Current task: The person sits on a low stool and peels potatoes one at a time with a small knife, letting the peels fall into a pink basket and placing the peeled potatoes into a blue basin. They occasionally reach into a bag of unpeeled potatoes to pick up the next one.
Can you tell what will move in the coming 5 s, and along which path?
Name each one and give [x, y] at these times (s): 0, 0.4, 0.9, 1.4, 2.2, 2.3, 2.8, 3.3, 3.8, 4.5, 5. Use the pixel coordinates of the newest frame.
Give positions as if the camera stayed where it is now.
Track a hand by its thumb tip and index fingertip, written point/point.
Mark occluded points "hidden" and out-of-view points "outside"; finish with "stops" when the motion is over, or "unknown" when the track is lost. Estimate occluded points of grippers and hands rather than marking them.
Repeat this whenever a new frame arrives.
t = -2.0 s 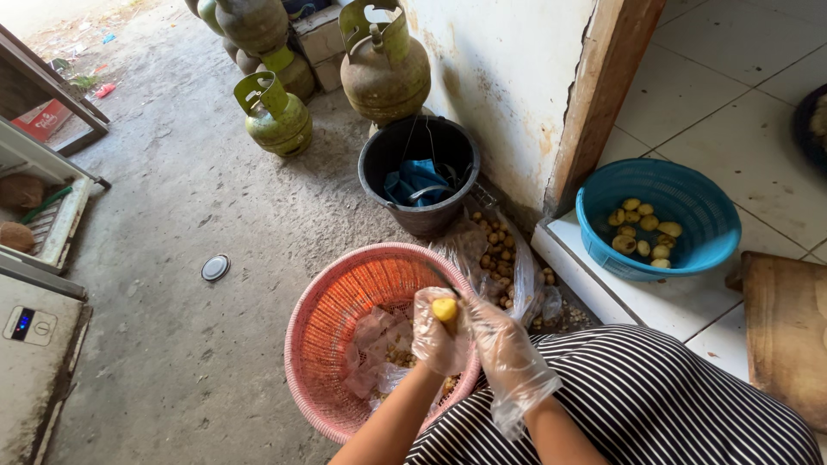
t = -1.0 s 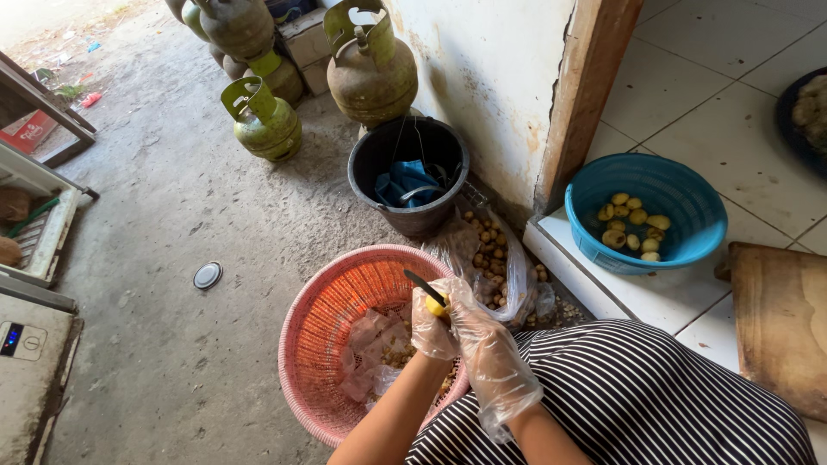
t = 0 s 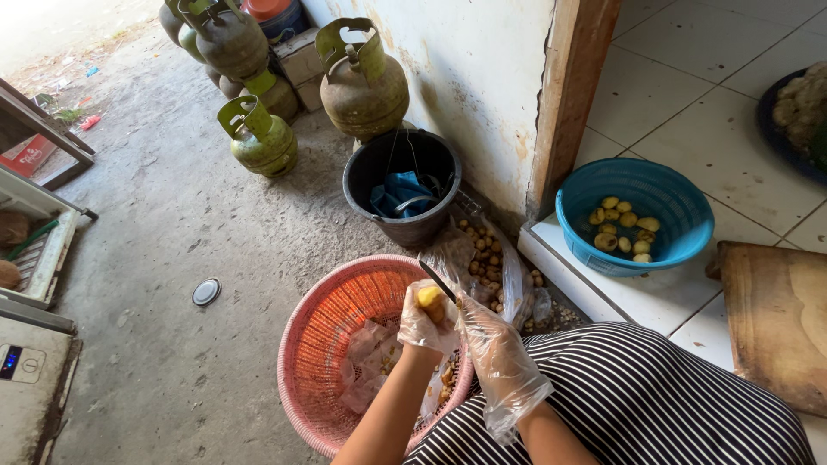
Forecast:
small yellow potato: [430, 300] [429, 300] [439, 310] [433, 301] [437, 305] [439, 309] [457, 300] [438, 296] [444, 299] [442, 311] [439, 311]
small dark-bladed knife: [445, 288] [423, 312] [444, 289] [427, 307] [434, 300] [438, 297] [458, 283] [430, 299] [434, 300] [440, 294] [443, 289]
left hand: [407, 288]/[433, 287] [426, 284]/[435, 292] [419, 290]/[441, 295] [433, 288]/[442, 290] [431, 289]/[448, 295] [431, 290]/[451, 295] [434, 294]/[453, 295] [424, 290]/[440, 293] [427, 295]/[445, 293] [425, 306]/[443, 295] [428, 297]/[445, 296]
right hand: [464, 327]/[458, 295] [451, 339]/[444, 311] [454, 336]/[453, 304] [458, 342]/[445, 310] [463, 337]/[453, 313] [464, 339]/[453, 320] [474, 326]/[471, 301] [466, 342]/[452, 320] [471, 348]/[459, 315] [460, 326]/[449, 306] [465, 331]/[455, 307]

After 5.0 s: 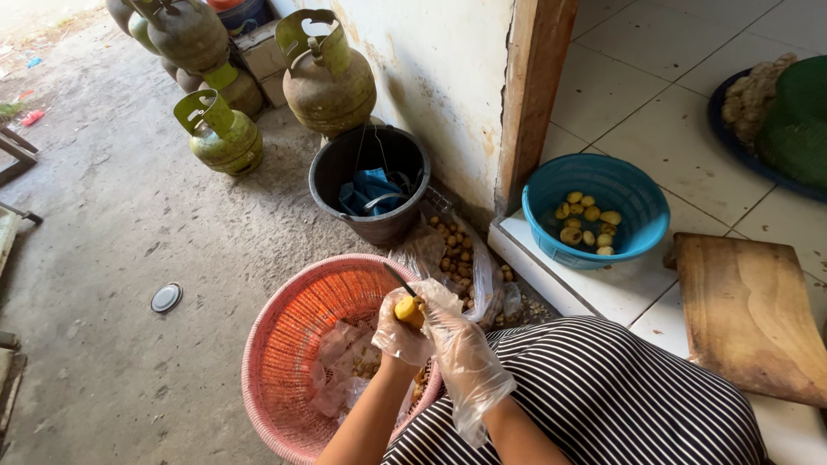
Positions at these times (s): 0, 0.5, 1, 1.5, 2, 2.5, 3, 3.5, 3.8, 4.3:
small yellow potato: [407, 310] [399, 307] [402, 321] [393, 316] [388, 327] [386, 311] [383, 313] [387, 311] [390, 308] [388, 315]
small dark-bladed knife: [408, 288] [391, 304] [414, 281] [408, 295] [414, 302] [374, 324] [372, 326] [375, 324] [377, 315] [376, 314]
left hand: [396, 295]/[413, 295] [394, 297]/[405, 299] [389, 307]/[401, 308] [386, 314]/[391, 305] [381, 314]/[398, 310] [386, 297]/[393, 293] [374, 298]/[384, 292] [371, 302]/[388, 294] [372, 300]/[390, 293] [364, 292]/[387, 294]
right hand: [431, 329]/[421, 305] [432, 339]/[417, 322] [425, 320]/[415, 299] [418, 314]/[411, 298] [414, 325]/[404, 310] [408, 348]/[397, 327] [414, 355]/[405, 336] [411, 351]/[398, 326] [416, 345]/[403, 322] [416, 341]/[405, 321]

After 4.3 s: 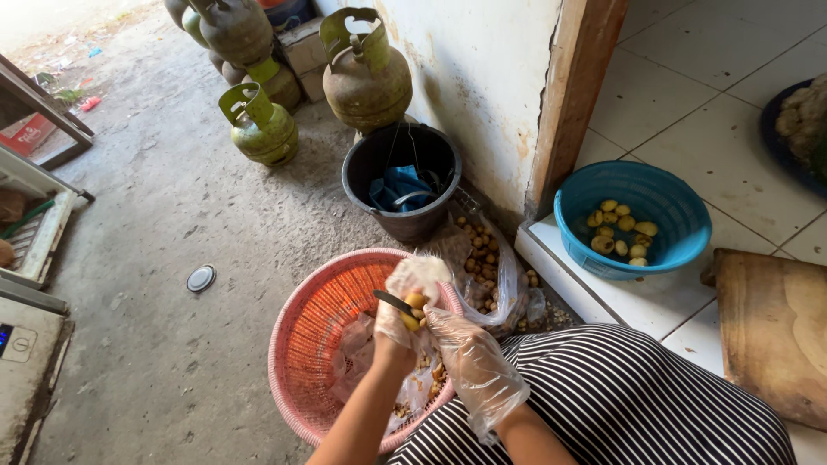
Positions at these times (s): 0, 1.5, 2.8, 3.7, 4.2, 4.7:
small yellow potato: [413, 310] [412, 312] [406, 316] [410, 322] [379, 321] [400, 326]
small dark-bladed knife: [403, 307] [402, 310] [401, 315] [400, 316] [421, 300] [387, 318]
left hand: [391, 285]/[414, 289] [390, 289]/[417, 292] [385, 301]/[408, 303] [389, 304]/[417, 308] [373, 300]/[381, 307] [380, 312]/[397, 315]
right hand: [441, 337]/[431, 316] [443, 340]/[432, 318] [440, 341]/[429, 321] [438, 338]/[428, 321] [443, 319]/[436, 310] [421, 345]/[414, 324]

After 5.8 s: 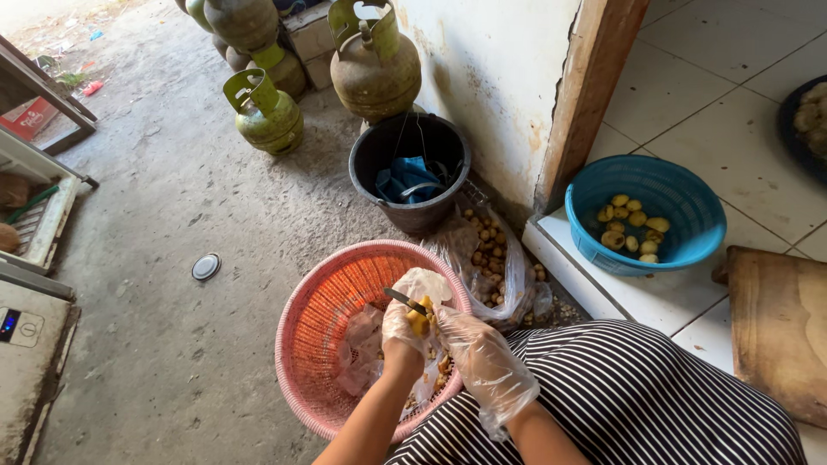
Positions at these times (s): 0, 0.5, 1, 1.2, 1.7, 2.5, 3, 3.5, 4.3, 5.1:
small yellow potato: [420, 314] [441, 329] [419, 316] [420, 312] [425, 313] [420, 305] [434, 307] [436, 301] [442, 309] [438, 300]
small dark-bladed knife: [416, 307] [433, 292] [415, 310] [409, 310] [416, 308] [399, 317] [410, 307] [420, 297] [439, 300] [417, 301]
left hand: [398, 300]/[410, 302] [417, 305]/[433, 312] [406, 302]/[422, 300] [404, 296]/[420, 294] [417, 293]/[429, 288] [409, 294]/[422, 282] [420, 299]/[428, 296] [429, 289]/[436, 286] [433, 290]/[446, 290] [428, 281]/[443, 290]
right hand: [450, 337]/[440, 312] [451, 322]/[441, 297] [446, 337]/[440, 314] [439, 334]/[430, 311] [439, 335]/[433, 306] [419, 341]/[417, 323] [430, 332]/[425, 311] [445, 325]/[437, 303] [485, 329]/[456, 313] [436, 324]/[429, 317]

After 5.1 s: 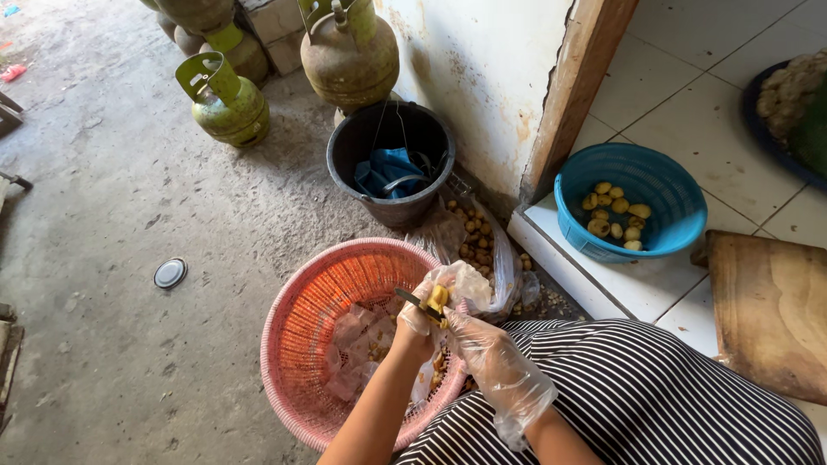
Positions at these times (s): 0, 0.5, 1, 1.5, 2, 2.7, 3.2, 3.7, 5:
small yellow potato: [438, 301] [442, 304] [447, 300] [444, 307] [444, 317] [439, 316] [438, 318] [430, 306] [440, 308]
right hand: [450, 333]/[439, 324] [462, 329]/[448, 314] [462, 328]/[451, 300] [469, 333]/[457, 308] [461, 324]/[449, 312] [458, 326]/[447, 313] [453, 321]/[445, 307] [442, 332]/[435, 315] [452, 320]/[445, 307]

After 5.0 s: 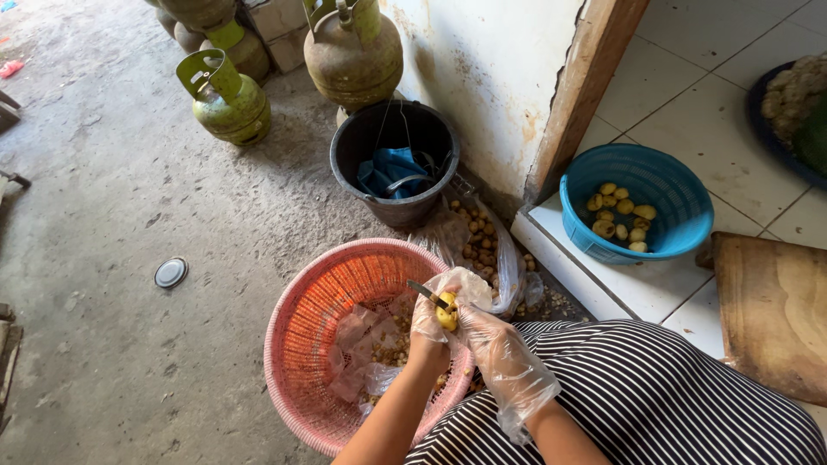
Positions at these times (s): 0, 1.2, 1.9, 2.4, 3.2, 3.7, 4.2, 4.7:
right hand: [462, 323]/[454, 310] [469, 334]/[463, 308] [463, 334]/[457, 305] [463, 328]/[461, 301] [463, 335]/[458, 309] [465, 336]/[455, 306] [462, 343]/[452, 328] [473, 347]/[474, 317]

